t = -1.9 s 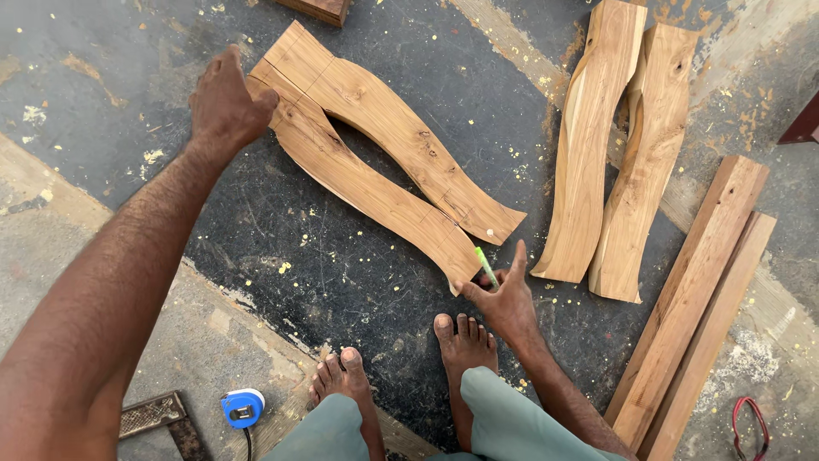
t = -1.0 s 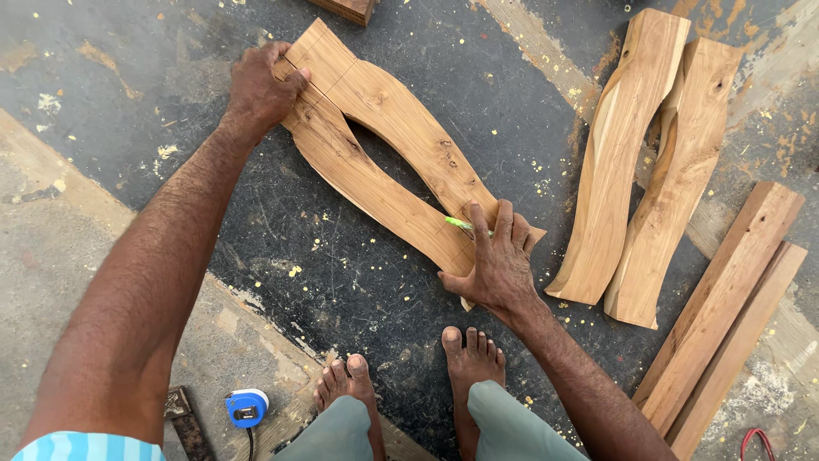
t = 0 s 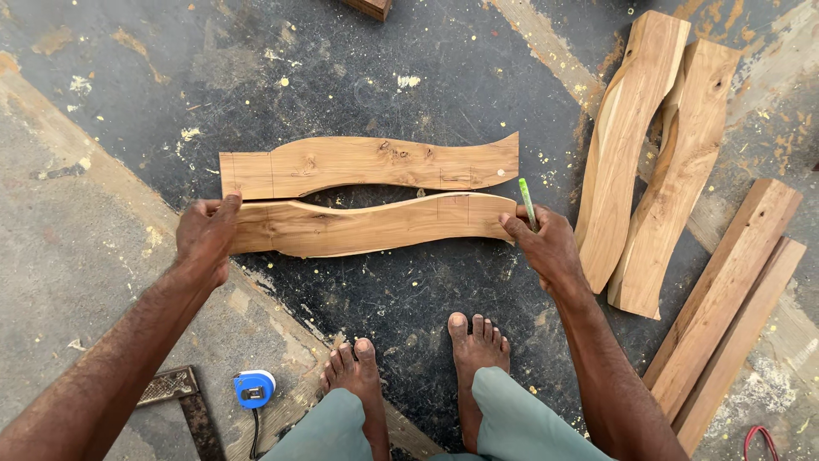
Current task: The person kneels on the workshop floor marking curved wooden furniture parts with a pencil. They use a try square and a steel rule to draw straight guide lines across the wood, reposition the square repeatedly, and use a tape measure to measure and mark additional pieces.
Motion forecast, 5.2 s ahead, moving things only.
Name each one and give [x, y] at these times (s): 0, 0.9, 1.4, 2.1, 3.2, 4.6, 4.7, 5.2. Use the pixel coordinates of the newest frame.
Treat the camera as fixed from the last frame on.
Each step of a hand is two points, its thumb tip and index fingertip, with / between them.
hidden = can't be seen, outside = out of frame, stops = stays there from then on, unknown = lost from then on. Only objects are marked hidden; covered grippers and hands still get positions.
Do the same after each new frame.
curved two-tone wooden leg with dark knot: [369, 227] [354, 255] [347, 251] stops
green pen: [527, 204] [514, 240] [488, 266] [465, 265] [501, 253] [572, 270] [562, 284] [428, 339]
blue tape measure: [255, 388] [255, 388] [255, 388] [255, 388] [255, 388] [255, 388] [258, 390] [296, 382]
left hand: [235, 199]/[225, 209] [230, 301]/[204, 290] [339, 293]/[308, 243] [333, 283]/[304, 236] [332, 285]/[304, 238] [286, 368]/[252, 353] [283, 392]/[243, 375] [317, 374]/[314, 358]
right hand: [504, 220]/[513, 220] [487, 254]/[490, 245] [456, 273]/[458, 269] [430, 270]/[430, 260] [467, 254]/[462, 252] [555, 252]/[533, 267] [538, 268]/[515, 281] [404, 348]/[396, 336]

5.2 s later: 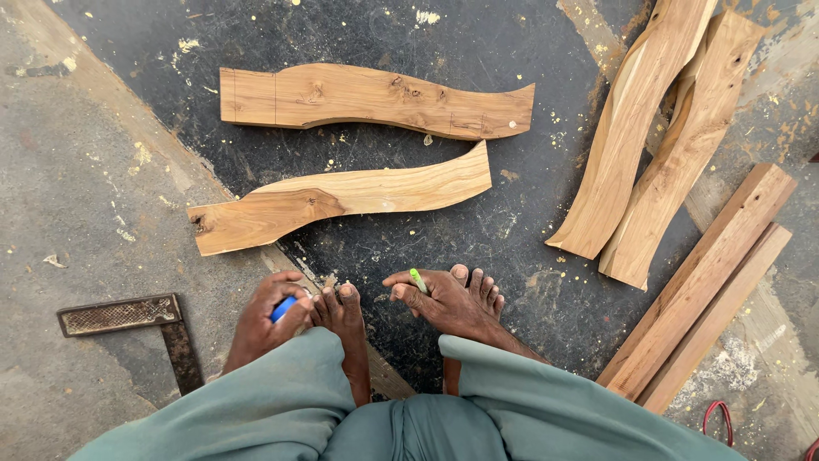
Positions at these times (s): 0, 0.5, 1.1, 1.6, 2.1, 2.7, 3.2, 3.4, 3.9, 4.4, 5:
green pen: [420, 283] [518, 213] [514, 183] [515, 183] [511, 159] [493, 191] [491, 188] [490, 187] [524, 218] [522, 190] [486, 208]
blue tape measure: [285, 309] [330, 248] [324, 231] [325, 234] [321, 205] stops
left hand: [304, 309]/[303, 294] [345, 244]/[343, 226] [335, 227]/[328, 215] [336, 226]/[330, 220] [333, 201]/[327, 193] stops
right hand: [396, 288]/[387, 279] [483, 227]/[481, 227] [490, 190]/[491, 185] [489, 191]/[491, 186] [486, 167]/[488, 164] [457, 188]/[456, 179] [457, 185]/[456, 178] [457, 184]/[455, 177] [489, 175]/[478, 169] [505, 164]/[512, 152] [447, 196]/[444, 187]

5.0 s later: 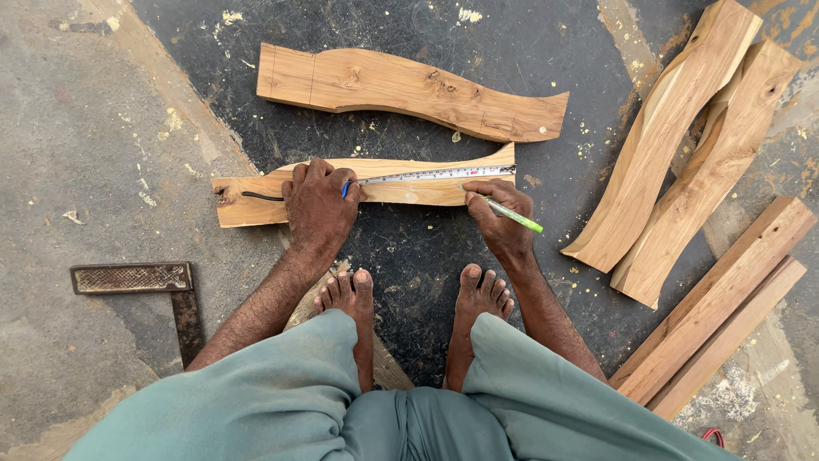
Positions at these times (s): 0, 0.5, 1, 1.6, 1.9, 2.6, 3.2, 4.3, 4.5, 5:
curved wooden leg with pencil lines: [413, 88] [413, 88] [413, 88] [413, 88] [413, 88] [415, 91] [385, 108] [365, 113] stops
green pen: [507, 213] [480, 202] [479, 201] [561, 204] [594, 233] [564, 125] [547, 123] [545, 150] [528, 145] [522, 130]
blue tape measure: [346, 190] [345, 189] [345, 188] [345, 189] [341, 192] [232, 118] [198, 130] [357, 142] stops
left hand: [357, 187]/[350, 179] [358, 185]/[350, 178] [358, 184]/[351, 178] [357, 187]/[349, 179] [355, 191]/[348, 182] [252, 99]/[249, 99] [207, 96]/[203, 96] [365, 100]/[370, 97] stops
right hand: [469, 196]/[467, 187] [448, 192]/[449, 183] [446, 191]/[448, 181] [530, 176]/[527, 171] [587, 193]/[577, 182] [559, 148]/[547, 96] [517, 144]/[520, 104] [534, 131]/[516, 115] [499, 124]/[492, 113] [495, 107]/[491, 93]

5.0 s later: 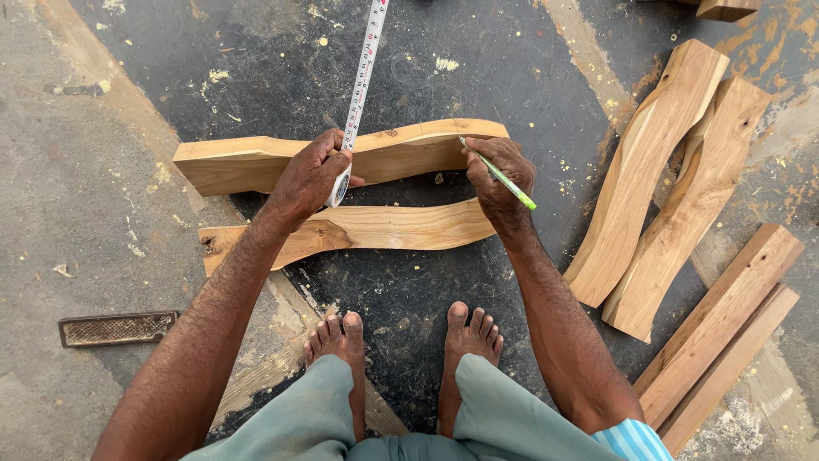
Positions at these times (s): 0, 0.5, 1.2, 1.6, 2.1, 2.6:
green pen: [500, 175] [498, 173] [541, 178] [518, 153] [528, 159] [523, 152]
blue tape measure: [338, 188] [337, 188] [338, 188] [345, 161] [325, 122] [326, 118]
left hand: [347, 150]/[352, 146] [349, 150]/[354, 151] [350, 149]/[354, 153] [354, 156]/[348, 157] [338, 122]/[333, 125] [336, 122]/[330, 127]
right hand: [472, 154]/[468, 141] [470, 151]/[467, 138] [515, 135]/[516, 119] [498, 128]/[499, 122] [507, 133]/[510, 121] [498, 127]/[503, 114]

